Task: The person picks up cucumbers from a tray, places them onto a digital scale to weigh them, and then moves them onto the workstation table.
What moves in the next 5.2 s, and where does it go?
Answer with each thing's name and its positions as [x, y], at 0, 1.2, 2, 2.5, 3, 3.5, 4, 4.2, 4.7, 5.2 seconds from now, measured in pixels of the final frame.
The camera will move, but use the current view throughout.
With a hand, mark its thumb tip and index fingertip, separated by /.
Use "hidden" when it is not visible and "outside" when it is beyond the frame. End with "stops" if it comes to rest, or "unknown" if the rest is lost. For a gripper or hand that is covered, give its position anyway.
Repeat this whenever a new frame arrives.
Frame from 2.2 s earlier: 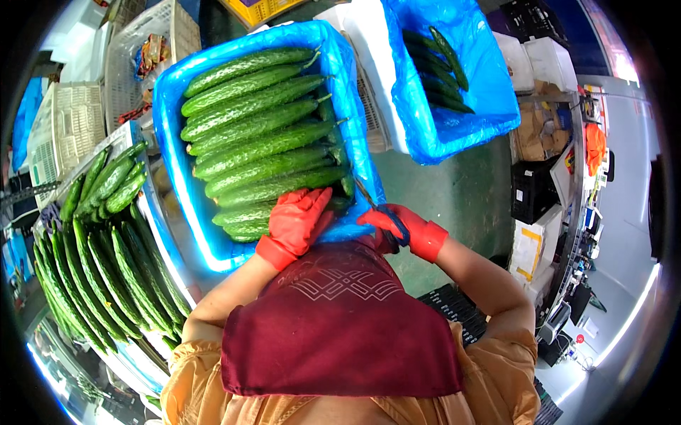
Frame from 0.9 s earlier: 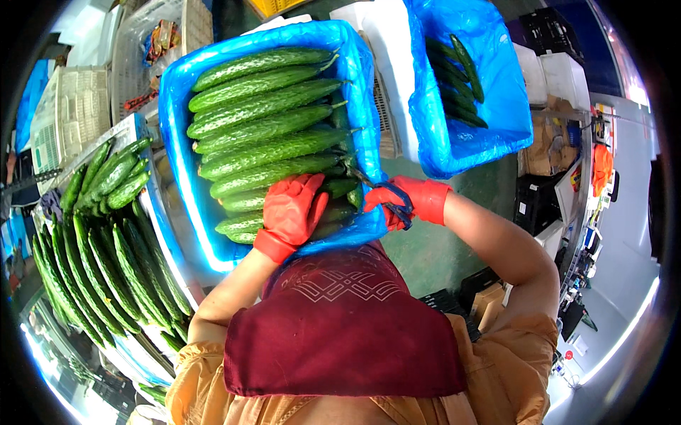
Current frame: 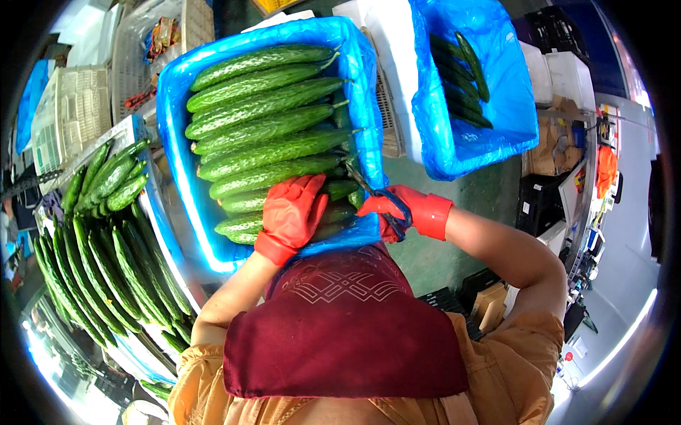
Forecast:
blue-handled scissors: [378, 198] [359, 186] [372, 177] [372, 177] [363, 162] [367, 162] [363, 153] [361, 152] [362, 152] [368, 158]
long green cucumber: [273, 152] [273, 152] [273, 152] [267, 154] [271, 166] [249, 181] [239, 174] [237, 169] stops
left hand: [323, 198]/[322, 177] [321, 199]/[320, 177] [312, 195]/[316, 175] [328, 147]/[330, 122] [317, 178]/[320, 150] [311, 208]/[318, 187] [314, 203]/[303, 174] [312, 206]/[306, 178] [309, 206]/[305, 178] [306, 204]/[304, 175]
right hand: [362, 208]/[363, 217] [345, 186]/[339, 204] [354, 181]/[355, 188] [359, 182]/[359, 192] [346, 171]/[348, 190] [356, 168]/[351, 183] [347, 155]/[349, 177] [349, 153]/[347, 175] [348, 158]/[342, 174] [355, 171]/[350, 176]

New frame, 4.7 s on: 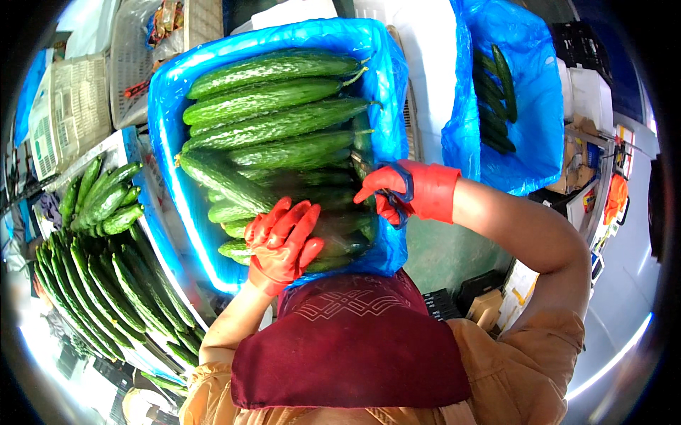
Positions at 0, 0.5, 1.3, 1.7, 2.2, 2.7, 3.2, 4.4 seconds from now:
blue-handled scissors: [381, 181] [387, 189] [383, 179] [375, 164] [395, 164] [394, 152] [389, 156] [357, 141]
long green cucumber: [243, 191] [241, 190] [240, 190] [240, 189] [240, 185] [294, 205] stops
long green cucumber: [276, 124] [276, 124] [276, 124] [276, 124] [276, 124] [276, 120] [275, 156] [265, 152]
left hand: [320, 239]/[318, 210] [317, 237]/[316, 207] [317, 237]/[316, 206] [317, 238]/[316, 208] [311, 214]/[313, 196] [336, 126]/[334, 91] [344, 176]/[342, 134] [338, 167]/[330, 133]
right hand: [365, 189]/[357, 201] [372, 206]/[365, 205] [359, 185]/[358, 192] [346, 168]/[366, 193] [374, 179]/[369, 177] [370, 159]/[370, 166] [370, 171]/[368, 182] [339, 147]/[345, 170]

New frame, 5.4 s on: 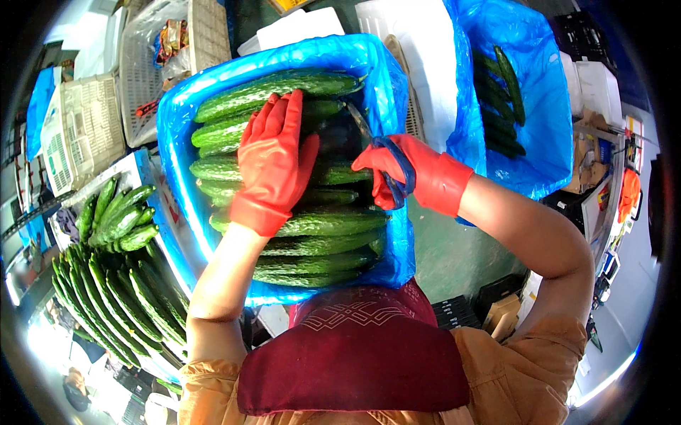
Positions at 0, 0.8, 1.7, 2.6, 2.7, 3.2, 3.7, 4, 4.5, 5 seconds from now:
blue-handled scissors: [378, 147] [379, 146] [386, 143] [359, 111] [359, 111] [368, 139] [361, 124] [359, 119] [355, 121] [372, 159]
long green cucumber: [277, 88] [275, 90] [275, 95] [255, 79] [257, 80] [263, 90] stops
left hand: [308, 136]/[301, 93] [296, 112]/[283, 78] [292, 106]/[276, 78] [271, 83]/[248, 67] [276, 84]/[250, 66] [284, 93]/[254, 73] [288, 94]/[262, 78] [289, 93]/[263, 78] [287, 93]/[262, 77] [280, 94]/[256, 77]
right hand: [356, 162]/[359, 174] [362, 160]/[361, 173] [357, 152]/[367, 172] [337, 124]/[351, 150] [336, 122]/[348, 147] [339, 141]/[344, 158] [336, 124]/[342, 140] [332, 121]/[337, 133] [329, 120]/[332, 133] [351, 153]/[353, 182]

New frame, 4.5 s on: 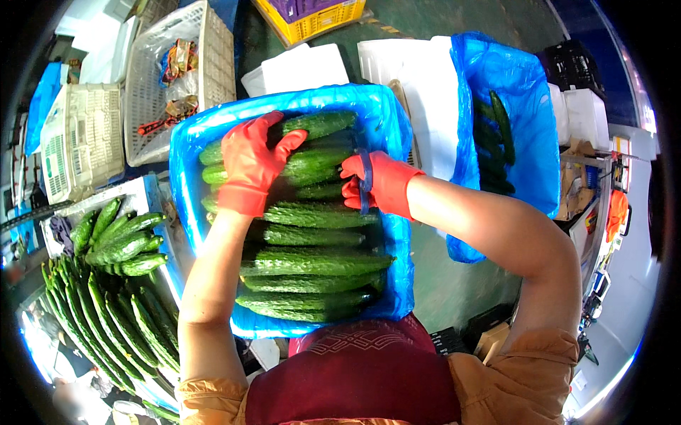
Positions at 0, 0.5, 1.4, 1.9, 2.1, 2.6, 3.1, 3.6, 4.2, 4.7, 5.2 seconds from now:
blue-handled scissors: [363, 166] [383, 202] [377, 190] [375, 190] [377, 191] [442, 233] [436, 224] [366, 292] [245, 368] [230, 361] [229, 355]
left hand: [301, 136]/[278, 117] [294, 135]/[272, 116] [304, 133]/[281, 116] [304, 133]/[281, 116] [306, 132]/[282, 116] [287, 132]/[274, 115] [291, 223]/[295, 208] [327, 323]/[327, 312] [256, 377]/[259, 367] [234, 366]/[242, 353] [236, 360]/[247, 345]
right hand: [339, 164]/[340, 176] [359, 197]/[360, 224] [360, 187]/[361, 200] [358, 186]/[359, 202] [361, 188]/[365, 203] [424, 236]/[406, 227] [416, 245]/[416, 196] [369, 306]/[343, 271] [257, 371]/[243, 351] [245, 364]/[238, 355] [230, 343]/[231, 343]

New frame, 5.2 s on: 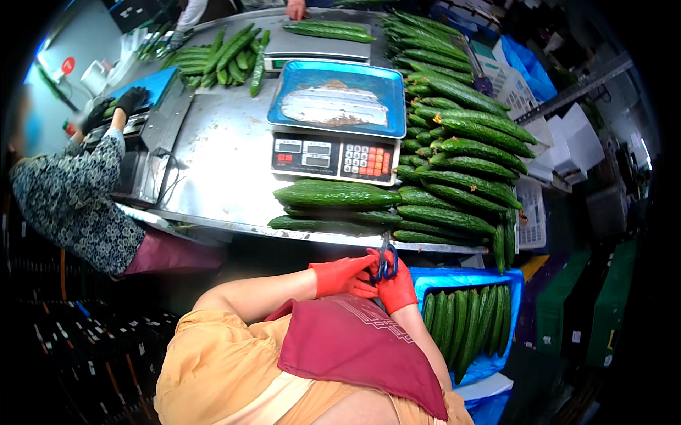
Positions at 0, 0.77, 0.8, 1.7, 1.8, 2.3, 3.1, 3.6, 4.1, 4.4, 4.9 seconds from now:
blue-handled scissors: [384, 255] [389, 250] [390, 249] hidden hidden hidden [345, 200] [345, 200] [345, 200] [345, 200] hidden
thick green cucumber: [337, 195] [337, 195] [337, 195] [337, 195] [325, 196] [315, 188] [298, 141] [239, 162] [268, 151] [283, 151] [269, 141]
dark green cucumber: hidden hidden hidden hidden hidden hidden [314, 192] [339, 220] [324, 163] [304, 152] [287, 150]
left hand: [372, 257]/[380, 271] [367, 257]/[373, 254] [367, 256]/[373, 253] [293, 227]/[308, 232] [275, 217]/[291, 220] [298, 177]/[313, 153] [278, 114]/[309, 115] [222, 131]/[249, 130] [262, 130]/[297, 126] [282, 126]/[327, 139] [260, 153]/[309, 162]
right hand: [387, 256]/[378, 250] [395, 253]/[383, 251] [395, 251]/[383, 249] [354, 221]/[355, 189] [350, 216]/[344, 181] [327, 202]/[320, 207] [346, 167]/[342, 149] [372, 236]/[370, 212] [336, 194]/[333, 195] [314, 175]/[299, 186] [316, 131]/[320, 113]

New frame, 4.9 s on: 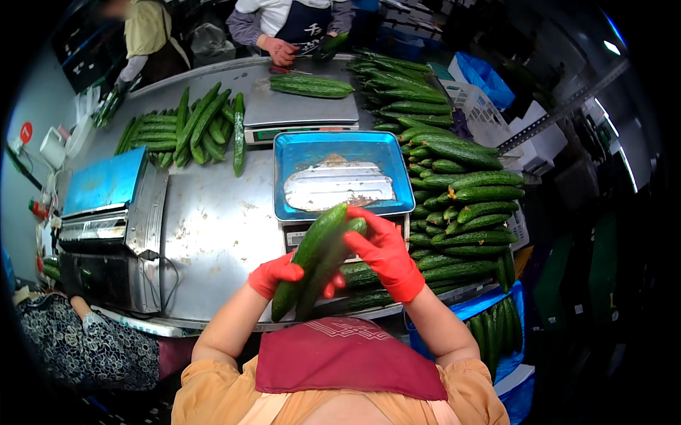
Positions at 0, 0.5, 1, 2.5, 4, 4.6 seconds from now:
thick green cucumber: [306, 258] [294, 273] [209, 209] [193, 223] stops
dark green cucumber: [330, 266] [319, 280] [215, 212] [206, 226] stops
green cucumber: [350, 280] [350, 280] [350, 280] [348, 292] stops
left hand: [298, 271]/[341, 261] [285, 294]/[328, 280] [216, 220]/[197, 195] [286, 238]/[302, 242] [311, 292]/[322, 268] [310, 266]/[336, 270]
right hand: [349, 235]/[344, 210] [349, 241]/[337, 230] [386, 269]/[375, 268] [371, 311]/[357, 304] [363, 316]/[356, 291] [359, 320]/[355, 296]

